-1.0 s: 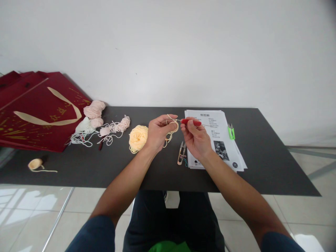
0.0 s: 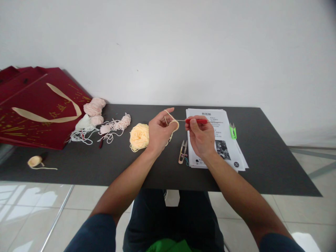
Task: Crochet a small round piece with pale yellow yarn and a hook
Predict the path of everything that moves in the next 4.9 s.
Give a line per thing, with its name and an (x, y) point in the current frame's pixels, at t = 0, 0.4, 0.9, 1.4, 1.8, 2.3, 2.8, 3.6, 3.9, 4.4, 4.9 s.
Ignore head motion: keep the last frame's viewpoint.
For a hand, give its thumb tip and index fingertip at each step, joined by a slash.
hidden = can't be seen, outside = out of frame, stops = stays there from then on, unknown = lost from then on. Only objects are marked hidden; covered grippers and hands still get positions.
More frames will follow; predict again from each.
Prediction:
red-handled crochet hook: (196, 121) (201, 123) (199, 128) (190, 137) (202, 124) (197, 120) (198, 121) (201, 127) (197, 130) (191, 136) (193, 132)
left hand: (178, 123)/(174, 109) (177, 122)/(172, 109) (175, 122)/(171, 110) (173, 118)/(166, 109) (176, 121)/(172, 112) (178, 122)/(173, 111) (177, 122)/(173, 111) (175, 123)/(172, 112) (174, 122)/(171, 111) (175, 118)/(168, 111) (174, 119)/(168, 109)
right hand: (191, 119)/(192, 119) (193, 120)/(194, 121) (189, 126)/(189, 125) (180, 134)/(179, 129) (195, 120)/(195, 121) (193, 116)/(192, 118) (194, 116)/(194, 119) (190, 125)/(192, 125) (188, 129)/(188, 127) (182, 133)/(179, 129) (184, 130)/(183, 125)

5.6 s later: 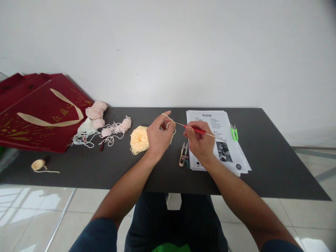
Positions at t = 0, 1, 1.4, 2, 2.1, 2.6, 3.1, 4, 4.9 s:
red-handled crochet hook: (196, 130) (199, 121) (194, 122) (201, 123) (201, 123) (201, 130) (189, 140) (199, 126) (202, 127)
small pale yellow crochet piece: (173, 127) (178, 129) (177, 128) (176, 128) (176, 128) (175, 128) (173, 124) (178, 128) (171, 136)
left hand: (172, 123)/(172, 112) (181, 126)/(177, 113) (179, 125)/(174, 113) (178, 125)/(173, 113) (178, 125)/(173, 114) (177, 125)/(172, 115) (174, 121)/(167, 114) (179, 125)/(174, 113) (174, 134)/(179, 121)
right hand: (186, 128)/(188, 127) (197, 113)/(193, 123) (191, 120)/(191, 120) (195, 122)/(199, 122) (195, 122)/(199, 122) (192, 127)/(195, 128) (181, 139)/(177, 132) (190, 124)/(196, 124) (193, 128)/(203, 125)

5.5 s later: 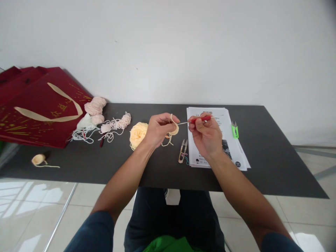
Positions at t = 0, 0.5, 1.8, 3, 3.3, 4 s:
red-handled crochet hook: (200, 120) (194, 119) (188, 130) (201, 123) (201, 123) (194, 119)
small pale yellow crochet piece: (174, 130) (176, 125) (171, 123) (169, 128) (167, 130) (174, 125)
left hand: (178, 127)/(177, 123) (179, 122)/(177, 113) (175, 116)/(172, 106) (173, 125)/(176, 111) (170, 128)/(178, 116) (181, 125)/(179, 120)
right hand: (195, 119)/(202, 118) (191, 118)/(195, 115) (180, 131)/(181, 125) (193, 121)/(197, 122) (193, 124)/(197, 122) (193, 118)/(192, 118)

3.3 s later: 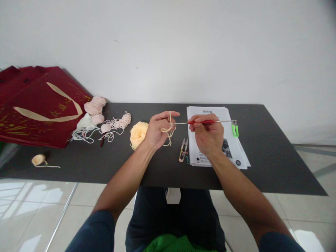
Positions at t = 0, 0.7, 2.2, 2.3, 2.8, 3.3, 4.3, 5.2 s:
red-handled crochet hook: (202, 122) (194, 118) (191, 121) (192, 121) (188, 122) (179, 116) (179, 113) (184, 111)
small pale yellow crochet piece: (168, 129) (175, 124) (176, 129) (176, 130) (172, 133) (168, 132) (169, 128) (176, 125)
small orange stitch marker: hidden hidden hidden hidden hidden (170, 134) (175, 127) (183, 124)
left hand: (171, 127)/(178, 115) (182, 124)/(180, 119) (182, 127)/(181, 113) (182, 128)/(182, 115) (179, 134)/(177, 127) (173, 128)/(170, 121) (175, 126)/(172, 120) (180, 123)/(181, 121)
right hand: (194, 123)/(197, 121) (194, 117)/(193, 117) (189, 118)/(189, 119) (188, 119)/(188, 120) (181, 121)/(183, 123) (172, 131)/(173, 131) (176, 128)/(176, 127) (181, 126)/(183, 125)

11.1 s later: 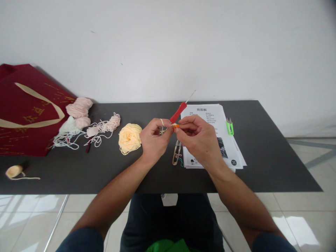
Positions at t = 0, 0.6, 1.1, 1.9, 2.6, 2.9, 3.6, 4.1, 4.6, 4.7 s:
red-handled crochet hook: (178, 113) (182, 117) (175, 125) (181, 119) (179, 120) (177, 119) (176, 120) (182, 122) stops
small pale yellow crochet piece: (173, 127) (174, 130) (174, 130) (176, 131) (180, 137) (178, 136) (171, 137) (176, 136) stops
small orange stitch marker: (177, 126) (177, 128) (176, 128) (181, 121) (184, 120) (182, 124) (184, 125) (186, 124) (184, 122) (184, 121)
left hand: (173, 125)/(170, 126) (175, 127)/(173, 127) (176, 128)/(170, 128) (179, 128)/(172, 120) (183, 136)/(181, 120) (182, 134)/(181, 123) (176, 130)/(172, 124) (180, 133)/(179, 123) (180, 131)/(178, 113) (180, 131)/(180, 118)
right hand: (173, 129)/(178, 125) (175, 130)/(177, 129) (175, 131)/(178, 129) (183, 120)/(189, 117) (182, 121)/(189, 120) (178, 127)/(184, 123) (185, 125)/(177, 116) (186, 123)/(187, 119) (184, 119)/(186, 118) (183, 120)/(185, 118)

